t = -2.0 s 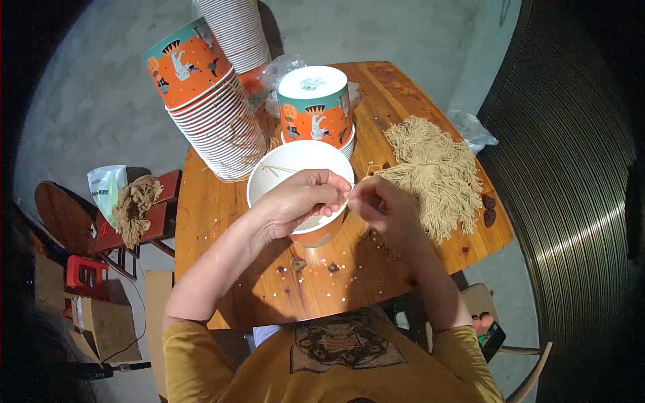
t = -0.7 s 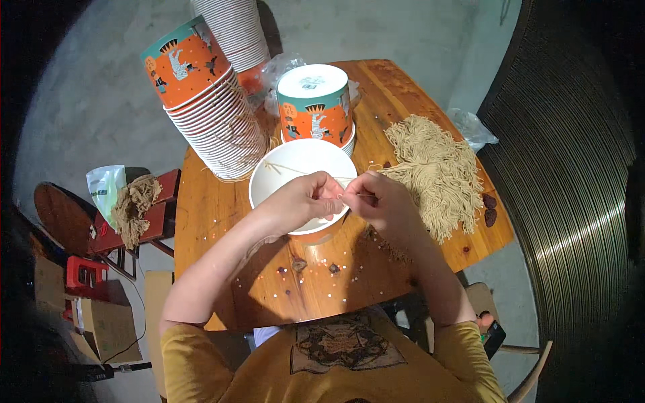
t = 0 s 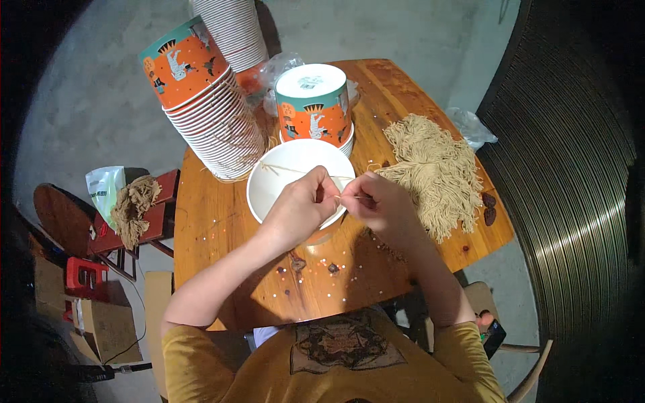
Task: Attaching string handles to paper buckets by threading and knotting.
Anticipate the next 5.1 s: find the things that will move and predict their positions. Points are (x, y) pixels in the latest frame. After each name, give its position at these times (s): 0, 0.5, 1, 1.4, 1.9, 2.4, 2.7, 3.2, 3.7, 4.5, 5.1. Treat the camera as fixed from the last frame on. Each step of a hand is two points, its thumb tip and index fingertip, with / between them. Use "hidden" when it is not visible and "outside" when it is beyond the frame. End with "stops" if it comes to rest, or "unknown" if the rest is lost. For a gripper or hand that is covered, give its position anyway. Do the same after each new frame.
orange Halloween paper bucket: (300, 189) (299, 190) (299, 189) (298, 191) (298, 191) (300, 189) (300, 190) (306, 191) (313, 198) (309, 197) (317, 262)
tan string: (299, 172) (289, 172) (289, 172) (298, 175) (301, 173) (305, 173) (307, 175) (328, 171) (317, 194) (320, 189) (342, 153)
left hand: (335, 200)/(328, 199) (342, 200)/(339, 180) (342, 195)/(337, 176) (343, 197)/(341, 185) (336, 194)/(336, 193) (341, 198)/(340, 198) (341, 195)/(340, 195) (323, 236)/(313, 227) (312, 240)/(308, 232) (326, 251)/(322, 244) (287, 252)/(295, 229)
right hand: (346, 201)/(354, 198) (351, 197)/(356, 191) (355, 199)/(353, 188) (353, 194)/(358, 188) (358, 194)/(362, 190) (363, 196)/(366, 191) (356, 201)/(361, 193) (373, 191)/(373, 184) (319, 181)/(322, 176) (323, 174)/(329, 172) (355, 119)/(346, 114)

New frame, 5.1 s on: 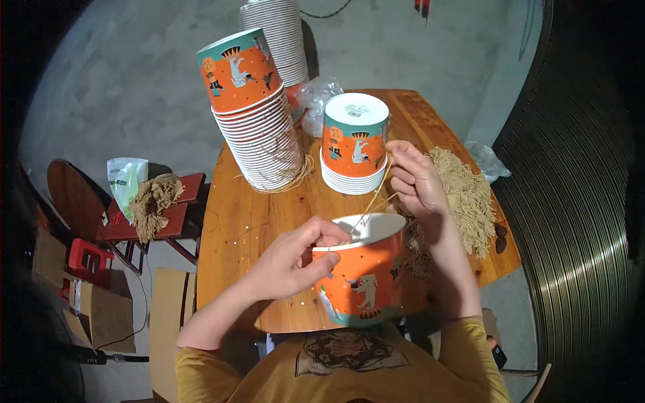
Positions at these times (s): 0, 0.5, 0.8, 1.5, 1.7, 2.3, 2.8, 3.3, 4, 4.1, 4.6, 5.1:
orange Halloween paper bucket: (360, 272) (370, 329) (369, 333) (334, 280) (305, 214) (231, 30) (225, 45) (239, 68) stops
orange Halloween paper bucket: (355, 135) (355, 135) (355, 135) (355, 135) (355, 135) (355, 135) (355, 135) (352, 139) (358, 126) (360, 123) (378, 98) (329, 193)
tan string: (383, 179) (356, 206) (358, 222) hidden hidden hidden hidden hidden hidden hidden hidden hidden
left hand: (333, 261)/(342, 242) (335, 306)/(348, 285) (336, 305)/(345, 290) (283, 241)/(293, 221) (244, 160)/(269, 133) (198, 23)/(219, 31) (192, 58)/(209, 62) (229, 156)/(233, 159) (359, 170)/(323, 147) (360, 171)/(325, 148) (351, 130)/(350, 108) (331, 229)/(343, 209)
right hand: (397, 151)/(389, 145) (355, 188)/(350, 182) (359, 208)/(354, 203) (405, 197)/(394, 198) (431, 141)/(405, 124) (280, 29)/(285, 27) (266, 57)/(281, 49) (336, 113)/(346, 105) (347, 108)/(356, 103) (347, 102)/(358, 97) (451, 105)/(447, 108) (417, 206)/(414, 202)

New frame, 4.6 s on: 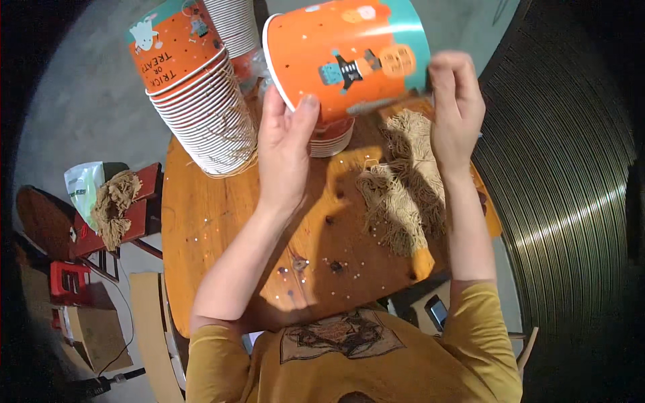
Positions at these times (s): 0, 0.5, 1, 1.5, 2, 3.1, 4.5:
orange Halloween paper bucket: (346, 56) (293, 174) (297, 174) (299, 175) (299, 175) (299, 175) (268, 194)
tan string: hidden hidden hidden hidden (407, 216) (365, 207) (307, 174)
left hand: (313, 97)/(311, 71) (299, 214)/(310, 189) (306, 215)/(315, 192) (314, 221)/(324, 200) (383, 237)/(389, 217) (345, 214)/(345, 204) (263, 197)/(265, 170)
right hand: (440, 66)/(432, 69) (392, 176)/(388, 172) (398, 172)/(399, 170) (394, 159)/(396, 156) (412, 202)/(414, 199) (374, 208)/(370, 202) (320, 183)/(318, 176)

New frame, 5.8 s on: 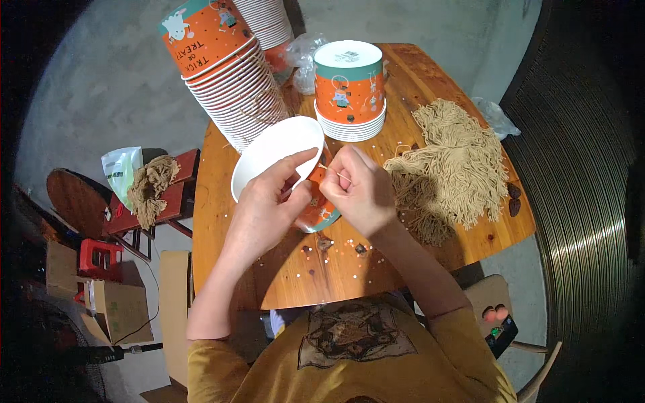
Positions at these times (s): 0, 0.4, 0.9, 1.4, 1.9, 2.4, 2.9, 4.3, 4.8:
orange Halloween paper bucket: (285, 173) (291, 172) (296, 170) (308, 171) (309, 174) (318, 171) (320, 174) (322, 172) (324, 170)
tan string: (329, 170) (340, 179) (352, 176) (360, 164) (364, 170) (362, 159) (375, 161) (369, 169) (377, 161)
left hand: (302, 186)/(307, 157) (328, 179)/(330, 179) (339, 148)/(338, 152) (357, 163)/(361, 160) (362, 171)/(362, 166) (366, 162)/(369, 164) (370, 164)/(374, 166) (371, 157)/(374, 158) (374, 169)/(371, 155)
right hand: (330, 175)/(338, 172) (342, 183)/(351, 182) (361, 179)/(367, 183) (364, 173)/(369, 182) (368, 174)/(371, 180) (363, 157)/(369, 160) (378, 152)/(380, 154) (369, 175)/(380, 171) (386, 163)/(387, 158)

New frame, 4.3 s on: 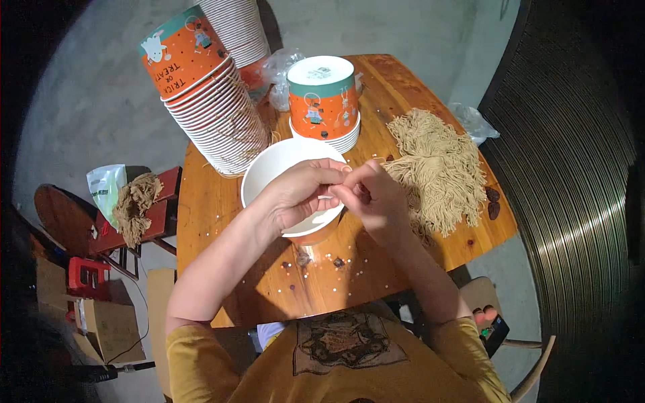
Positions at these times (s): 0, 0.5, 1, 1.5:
tan string: (342, 184) (349, 176) stops
right hand: (341, 190)/(352, 186) (358, 177)/(359, 172) (353, 177)/(359, 174) (352, 179)/(360, 172)

